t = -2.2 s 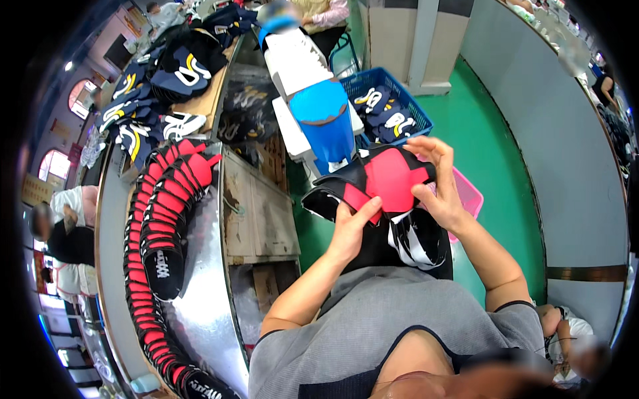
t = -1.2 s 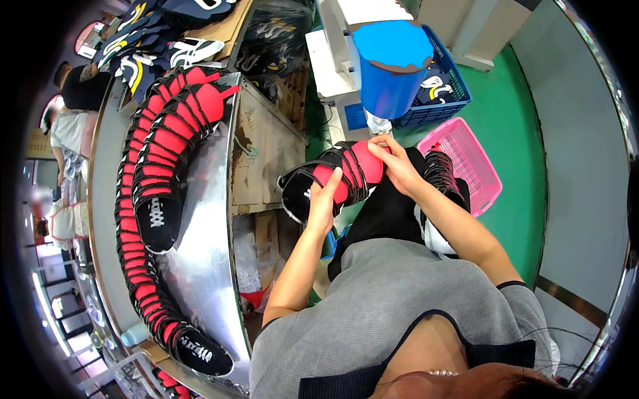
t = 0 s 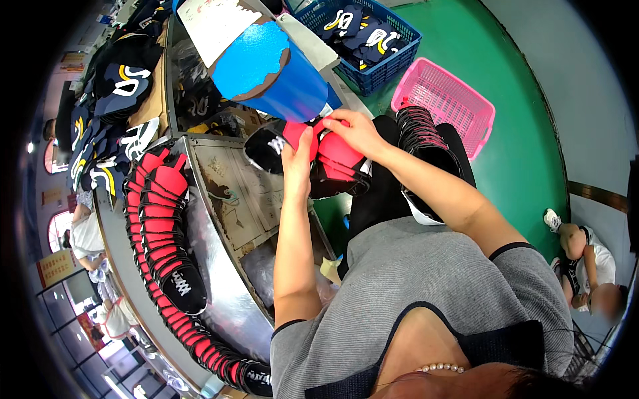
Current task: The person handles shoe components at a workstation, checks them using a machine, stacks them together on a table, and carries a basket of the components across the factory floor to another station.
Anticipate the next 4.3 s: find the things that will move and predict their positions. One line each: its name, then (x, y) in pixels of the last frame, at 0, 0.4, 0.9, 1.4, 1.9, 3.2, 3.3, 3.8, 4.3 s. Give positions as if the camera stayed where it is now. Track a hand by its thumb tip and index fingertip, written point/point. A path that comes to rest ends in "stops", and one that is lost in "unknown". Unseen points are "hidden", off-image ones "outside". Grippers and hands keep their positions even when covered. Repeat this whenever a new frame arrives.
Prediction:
bunch of red and black shoe uppers: (341, 162) (342, 155) (331, 177) (350, 155) (344, 153) (330, 170) (330, 163) (354, 151) (348, 142)
red and black shoe uppers: (283, 145) (307, 137) (298, 209) (301, 194) (278, 149) (190, 304) (193, 297) stops
red and black shoe uppers: hidden hidden hidden hidden hidden hidden hidden (296, 177) (287, 152)
left hand: (307, 131)/(311, 126) (295, 115)/(306, 112) (323, 177)/(326, 180) (304, 177)/(312, 169) (309, 131)/(301, 121) (186, 272)/(183, 270) (229, 250)/(228, 242) (299, 155)/(307, 151) (303, 125)/(308, 120)
right hand: (326, 125)/(327, 122) (330, 113)/(330, 120) (345, 118)/(347, 127) (353, 115)/(354, 114) (324, 129)/(331, 125) (357, 104)/(354, 117) (358, 104)/(353, 117) (340, 135)/(344, 121) (326, 124)/(331, 122)

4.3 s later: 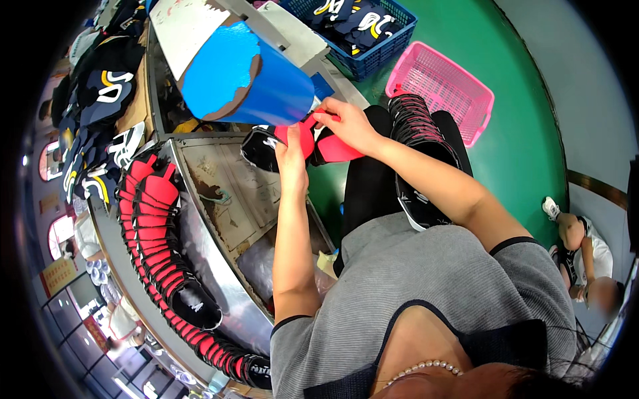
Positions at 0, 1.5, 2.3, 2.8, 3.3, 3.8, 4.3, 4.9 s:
bunch of red and black shoe uppers: (337, 147) (289, 144) (301, 150) (282, 198) (204, 315) (198, 315) (198, 315) hidden
red and black shoe uppers: (278, 146) (196, 305) (196, 305) (196, 305) hidden hidden hidden hidden
bunch of red and black shoe uppers: hidden hidden (430, 180) (432, 183) (372, 165) (317, 180) (346, 157) (332, 159)
red and black shoe uppers: hidden hidden hidden hidden hidden hidden (277, 175) (296, 140)
left hand: (291, 123)/(296, 115) (286, 124)/(286, 117) (287, 124)/(291, 121) (289, 183)/(280, 172) (182, 291)/(182, 292) (295, 224)/(310, 196) (281, 161)/(293, 158) (285, 118)/(293, 112)
right hand: (316, 120)/(321, 117) (316, 106)/(318, 110) (390, 103)/(388, 99) (433, 150)/(431, 133) (403, 109)/(402, 75) (333, 157)/(348, 103) (336, 119)/(335, 111) (315, 110)/(319, 115)

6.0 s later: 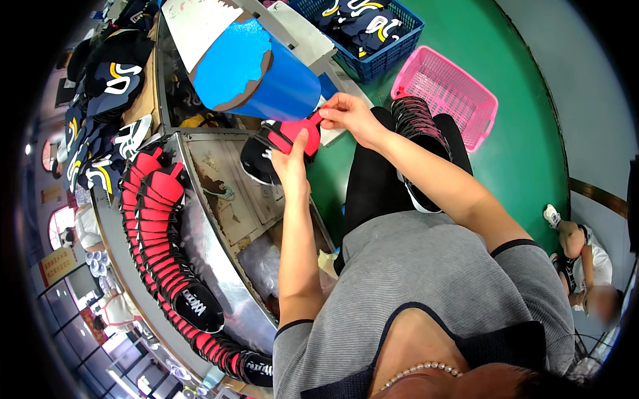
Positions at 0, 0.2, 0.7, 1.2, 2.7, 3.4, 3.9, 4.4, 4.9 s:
bunch of red and black shoe uppers: (282, 148) (288, 138) (289, 175) (219, 331) (214, 316) (214, 316) (214, 316) hidden hidden
bunch of red and black shoe uppers: hidden hidden (423, 168) (422, 161) (337, 159) (336, 159) (359, 146) (354, 160) (338, 156)
red and black shoe uppers: hidden hidden hidden hidden (273, 178) (295, 133) (264, 175) (277, 181) (281, 141)
left hand: (302, 131)/(293, 123) (289, 124)/(285, 119) (259, 168)/(270, 158) (198, 304)/(199, 308) (274, 167)/(284, 160) (294, 119)/(298, 115) (257, 160)/(266, 157) (293, 155)/(291, 149) (291, 121)/(290, 116)
right hand: (323, 113)/(323, 113) (318, 108)/(322, 110) (418, 138)/(413, 109) (423, 147)/(418, 124) (344, 121)/(343, 115) (319, 111)/(322, 117) (375, 83)/(371, 92) (340, 125)/(344, 110) (318, 110)/(323, 116)

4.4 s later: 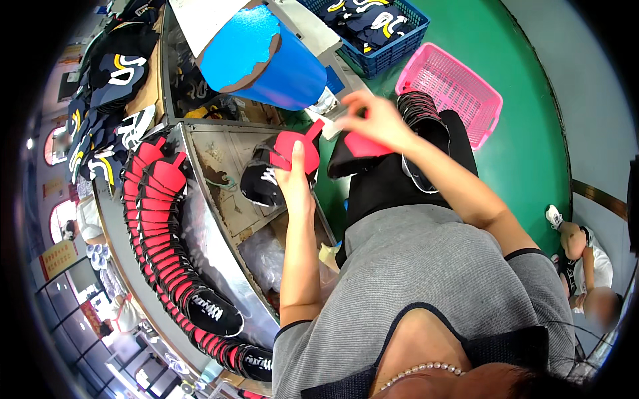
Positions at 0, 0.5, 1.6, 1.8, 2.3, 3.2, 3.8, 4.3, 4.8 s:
bunch of red and black shoe uppers: (359, 152) (343, 146) (336, 180) (325, 170) (293, 136) (279, 209) (219, 326) (220, 316) (224, 327)
red and black shoe uppers: (282, 168) (286, 129) (215, 324) (220, 319) (220, 319) (220, 319) hidden hidden hidden
bunch of red and black shoe uppers: hidden hidden hidden hidden hidden (415, 157) (430, 139) (401, 140) (319, 179)
left hand: (298, 144)/(296, 138) (297, 111)/(296, 106) (194, 297)/(198, 303) (224, 276)/(214, 284) (309, 122)/(312, 122) (262, 196)/(270, 188) (191, 312)/(195, 307) (188, 301)/(197, 293) (315, 159)/(334, 153)
right hand: (346, 116)/(350, 102) (324, 100)/(328, 107) (341, 147)/(336, 142) (344, 139)/(343, 133) (331, 114)/(330, 116) (420, 122)/(416, 112) (436, 105)/(430, 90) (407, 106)/(398, 79) (328, 169)/(331, 118)

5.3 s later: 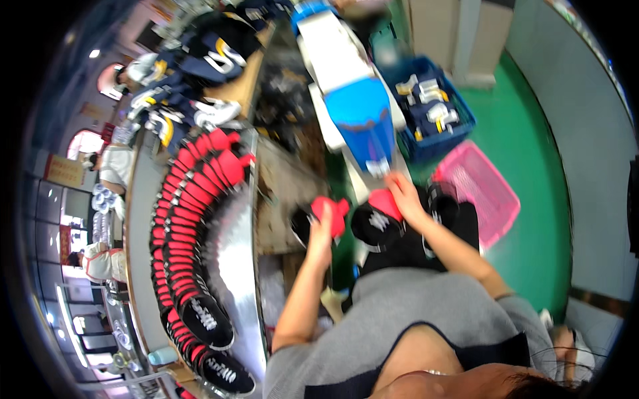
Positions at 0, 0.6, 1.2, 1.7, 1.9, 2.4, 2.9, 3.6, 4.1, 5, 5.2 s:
bunch of red and black shoe uppers: (379, 219) (380, 213) (393, 208) (348, 214) (339, 188) (357, 192) (286, 253) (204, 337) (214, 333) stops
red and black shoe uppers: (319, 220) (338, 184) (355, 186) (213, 319) (213, 319) (213, 319) (213, 319) hidden hidden hidden hidden
bunch of red and black shoe uppers: hidden hidden hidden (441, 204) (441, 204) (441, 204) (429, 217) (435, 222) (410, 205) (372, 222) (386, 220)
red and black shoe uppers: hidden hidden hidden hidden hidden hidden hidden hidden hidden (328, 234) (313, 210)
left hand: (328, 206)/(338, 210) (361, 171)/(367, 175) (356, 158)/(363, 161) (362, 196)/(361, 195) (359, 179)/(354, 173) (349, 167)/(358, 168) (279, 234)/(284, 230) (184, 305)/(185, 304) (434, 189)/(434, 187) (357, 211)/(362, 206) (330, 190)/(334, 191)
right hand: (389, 182)/(386, 179) (380, 175)/(380, 179) (384, 158)/(385, 164) (379, 188)/(378, 189) (381, 173)/(380, 173) (381, 156)/(380, 161) (433, 204)/(430, 174) (447, 200)/(441, 168) (430, 186)/(444, 154) (404, 176)/(403, 173) (395, 177)/(399, 178)

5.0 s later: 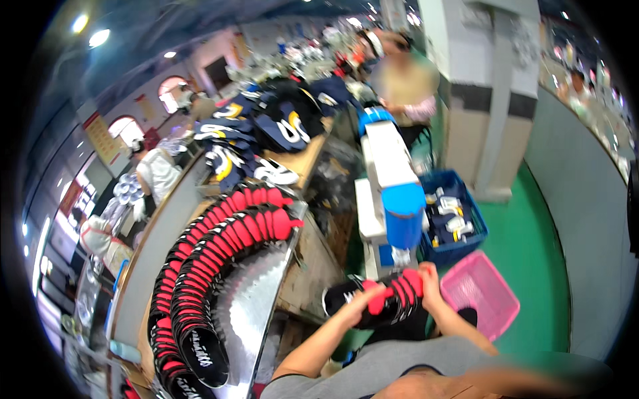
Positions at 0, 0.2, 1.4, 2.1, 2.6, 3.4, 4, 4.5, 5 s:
bunch of red and black shoe uppers: (389, 297) (401, 298) (432, 286) (391, 280) (392, 282) (415, 281) (408, 293) (400, 292) (386, 292)
red and black shoe uppers: (349, 301) (351, 272) (371, 276) (374, 277) (379, 278) (384, 262) (264, 319) (205, 359) (229, 359)
left hand: (379, 287)/(382, 285) (361, 265)/(363, 268) (357, 258)/(364, 261) (391, 283)/(392, 277) (391, 283)/(393, 280) (384, 260)/(377, 263) (256, 305)/(260, 302) (201, 323)/(191, 332) (394, 285)/(400, 288)
right hand: (421, 268)/(421, 266) (414, 267)/(417, 269) (450, 254)/(448, 260) (422, 255)/(418, 259) (424, 255)/(420, 259) (406, 256)/(405, 259) (432, 259)/(431, 262) (431, 269)/(428, 268) (418, 272)/(413, 274)

